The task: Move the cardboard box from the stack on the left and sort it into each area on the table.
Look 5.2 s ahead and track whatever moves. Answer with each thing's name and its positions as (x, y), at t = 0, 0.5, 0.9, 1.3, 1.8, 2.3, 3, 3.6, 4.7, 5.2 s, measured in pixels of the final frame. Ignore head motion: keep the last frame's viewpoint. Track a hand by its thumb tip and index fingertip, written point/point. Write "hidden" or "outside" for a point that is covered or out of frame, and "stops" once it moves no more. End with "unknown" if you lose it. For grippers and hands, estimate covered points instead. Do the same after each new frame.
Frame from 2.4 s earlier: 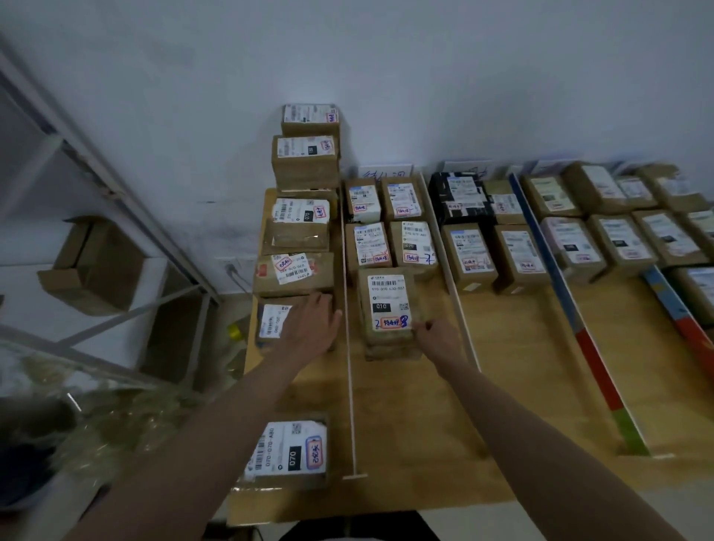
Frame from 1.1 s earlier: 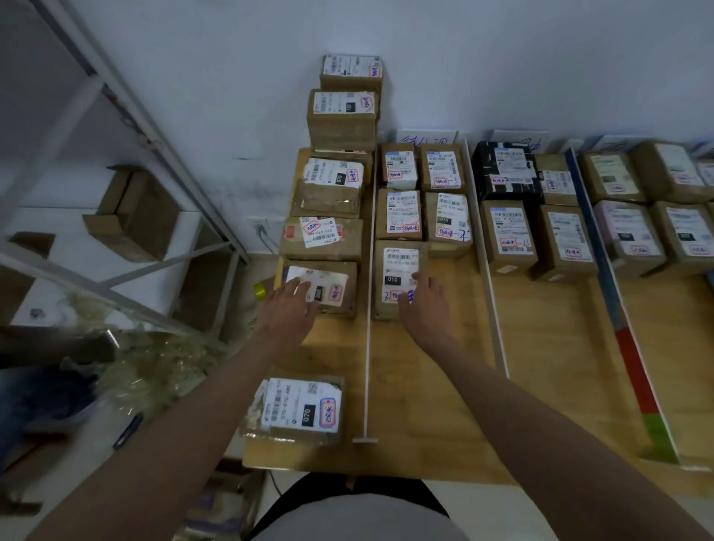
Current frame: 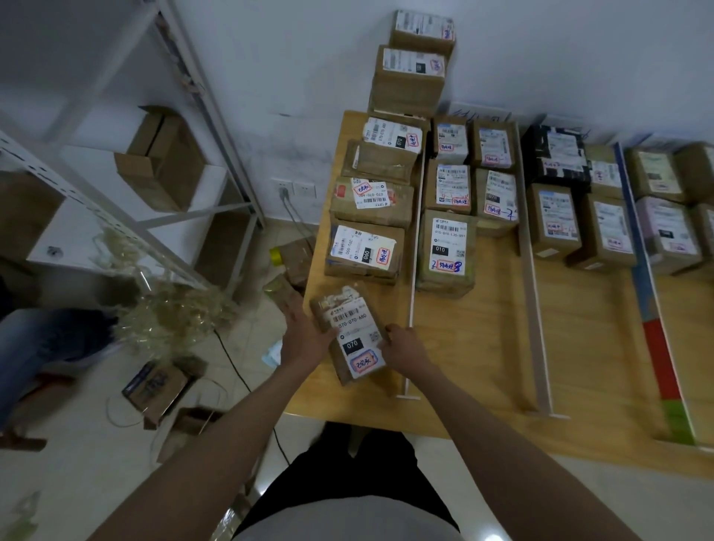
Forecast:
taped cardboard box with 070 label: (351, 335) (347, 312) (396, 256) (489, 250) (649, 328) outside outside outside (700, 299) (699, 301)
left hand: (337, 327)/(302, 299) (339, 315)/(327, 303) (366, 221)/(356, 244) (429, 215)/(419, 200) (566, 271)/(554, 241) outside/(698, 343) outside (708, 291)/(687, 275) (678, 290)/(650, 271) outside/(686, 244)
right hand: (383, 339)/(385, 332) (361, 321)/(374, 318) (416, 253)/(413, 265) (514, 247)/(511, 260) (677, 334)/(657, 336) outside outside outside outside/(711, 305) outside

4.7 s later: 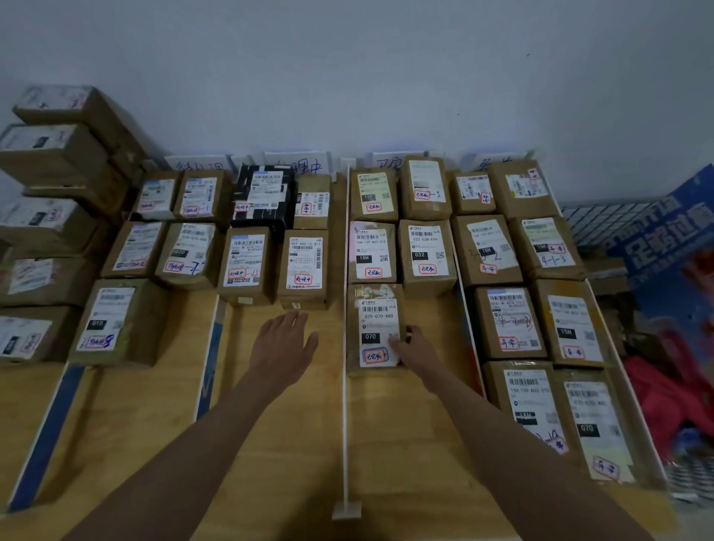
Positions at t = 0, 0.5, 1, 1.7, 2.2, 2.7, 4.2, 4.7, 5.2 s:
cardboard box with 060 label: (28, 337) (28, 337) (28, 337) (28, 337) (28, 337) (20, 356) (3, 334) (149, 334) (188, 324)
left hand: (314, 331)/(304, 311) (283, 307)/(272, 288) (76, 380)/(73, 355) outside outside outside outside outside (55, 313)/(66, 291)
right hand: (392, 338)/(401, 330) (371, 287)/(382, 266) (199, 334)/(215, 295) outside (2, 348)/(17, 320) outside/(10, 356) outside (83, 364)/(119, 356) (153, 336)/(173, 335)

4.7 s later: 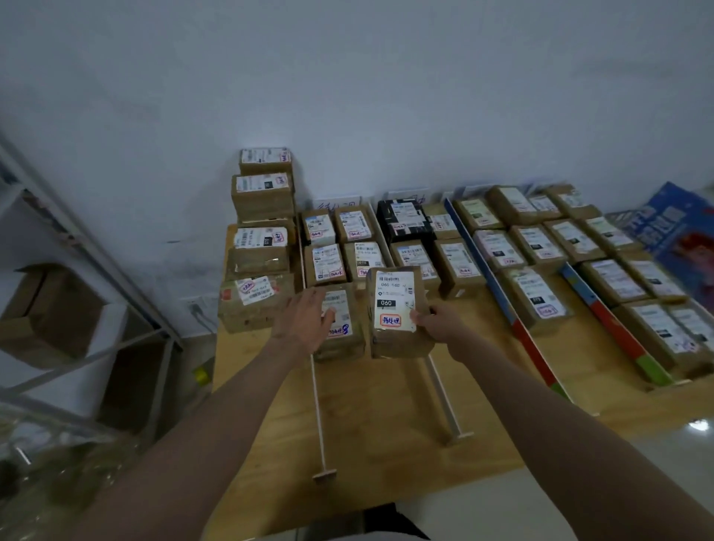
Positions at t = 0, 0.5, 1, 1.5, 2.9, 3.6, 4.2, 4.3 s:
cardboard box with 060 label: (398, 310) (386, 313) (378, 319) (381, 314) stops
small cardboard box with 070 label: (260, 244) (260, 244) (260, 244) (260, 244) (261, 253) (264, 247) (369, 263) (393, 273)
left hand: (331, 306)/(322, 291) (343, 295)/(332, 284) (334, 286)/(323, 276) (320, 280)/(310, 273) (242, 242)/(235, 232) (243, 234)/(240, 232) (322, 247)/(322, 247) (347, 253)/(344, 249)
right hand: (411, 313)/(415, 313) (402, 311)/(404, 314) (393, 313)/(400, 315) (391, 292)/(392, 287) (277, 249)/(281, 248) (267, 240)/(271, 252) (380, 258)/(380, 274) (406, 269)/(405, 286)

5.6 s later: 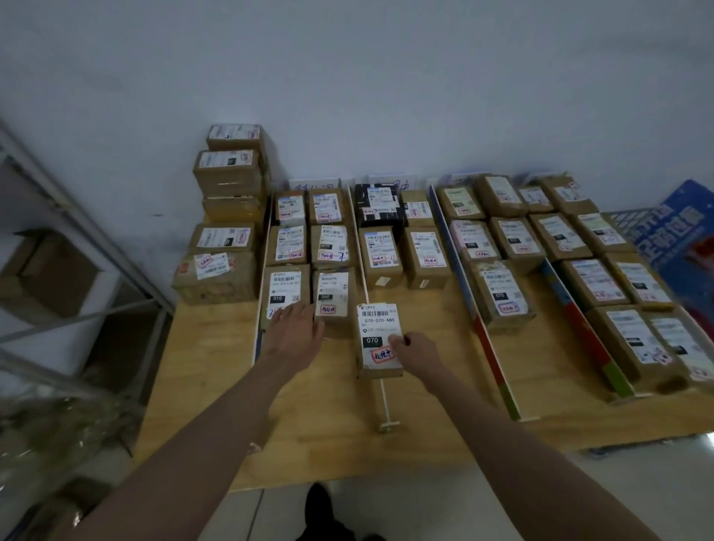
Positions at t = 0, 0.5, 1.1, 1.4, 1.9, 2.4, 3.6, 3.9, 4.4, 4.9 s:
small cardboard box with 070 label: (379, 338) (397, 301) stops
cardboard box with tilted label and red mark: (214, 274) (214, 274) (214, 274) (214, 274) (214, 274) (214, 274) (195, 298) (193, 290) (223, 241) (346, 263)
left hand: (321, 318)/(315, 308) (332, 296)/(325, 284) (338, 288)/(333, 275) (332, 286)/(325, 270) (228, 297)/(214, 279) (172, 273)/(165, 253) (175, 290)/(169, 288) (171, 280)/(173, 283) (187, 223)/(193, 220) (288, 245)/(290, 225)
right hand: (394, 333)/(395, 347) (410, 298)/(410, 307) (401, 299)/(401, 307) (406, 282)/(415, 276) (318, 277)/(328, 256) (243, 266)/(255, 251) (208, 302)/(223, 296) (200, 291)/(213, 295) (230, 237)/(244, 250) (359, 265)/(368, 281)

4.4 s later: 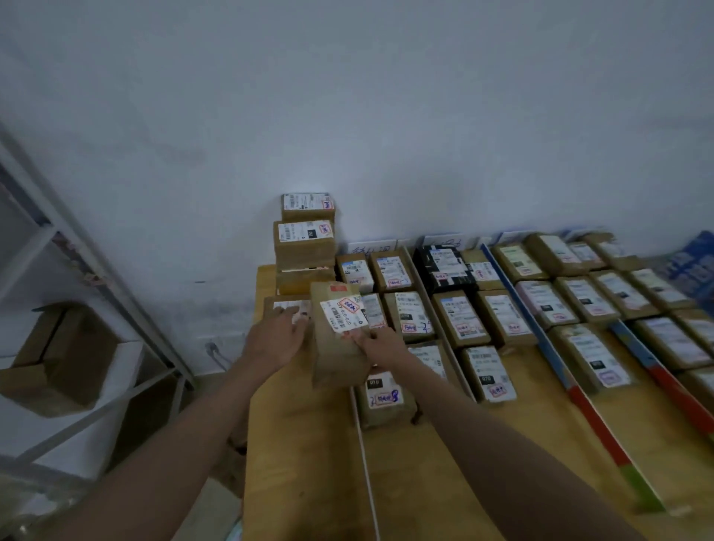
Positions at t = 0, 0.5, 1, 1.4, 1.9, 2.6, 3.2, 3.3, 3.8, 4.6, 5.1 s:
cardboard box with tilted label and red mark: (339, 331) (486, 354) (634, 432) outside outside (633, 355) (634, 350) stops
left hand: (303, 314)/(299, 307) (429, 339)/(417, 313) (588, 421)/(561, 383) (704, 452)/(671, 416) (683, 382)/(655, 359) (626, 337)/(601, 326) (636, 327)/(606, 321) (643, 321)/(613, 313) (612, 342)/(576, 337) (435, 475)/(394, 455) (309, 382)/(286, 372)
right hand: (355, 329)/(359, 339) (510, 359)/(512, 373) (681, 450)/(674, 462) outside outside (672, 364)/(664, 372) (670, 342)/(664, 340) (680, 321)/(671, 316) (656, 313)/(635, 290) (508, 414)/(496, 378) (379, 349)/(380, 338)

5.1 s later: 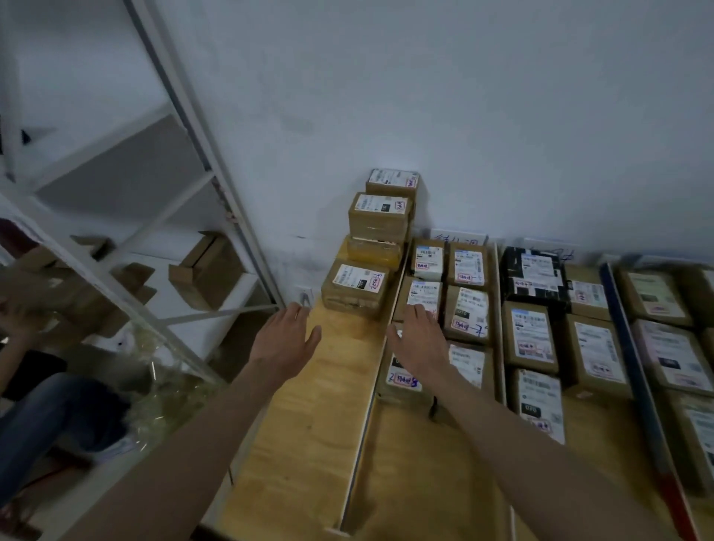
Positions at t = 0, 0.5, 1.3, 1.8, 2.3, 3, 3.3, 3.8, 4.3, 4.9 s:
cardboard box with 150 label: (357, 286) (357, 286) (340, 310) (332, 308) (358, 278) (452, 354) (555, 441) outside outside outside
left hand: (319, 325)/(308, 312) (337, 291)/(332, 273) (322, 307)/(314, 300) (311, 306)/(312, 299) (307, 266)/(308, 259) (354, 323)/(360, 312) (450, 395)/(451, 368) outside outside outside
right hand: (394, 321)/(403, 313) (379, 295)/(379, 284) (351, 308)/(358, 311) (341, 311)/(343, 320) (370, 280)/(368, 297) (468, 386)/(468, 398) (603, 514)/(587, 521) outside outside outside

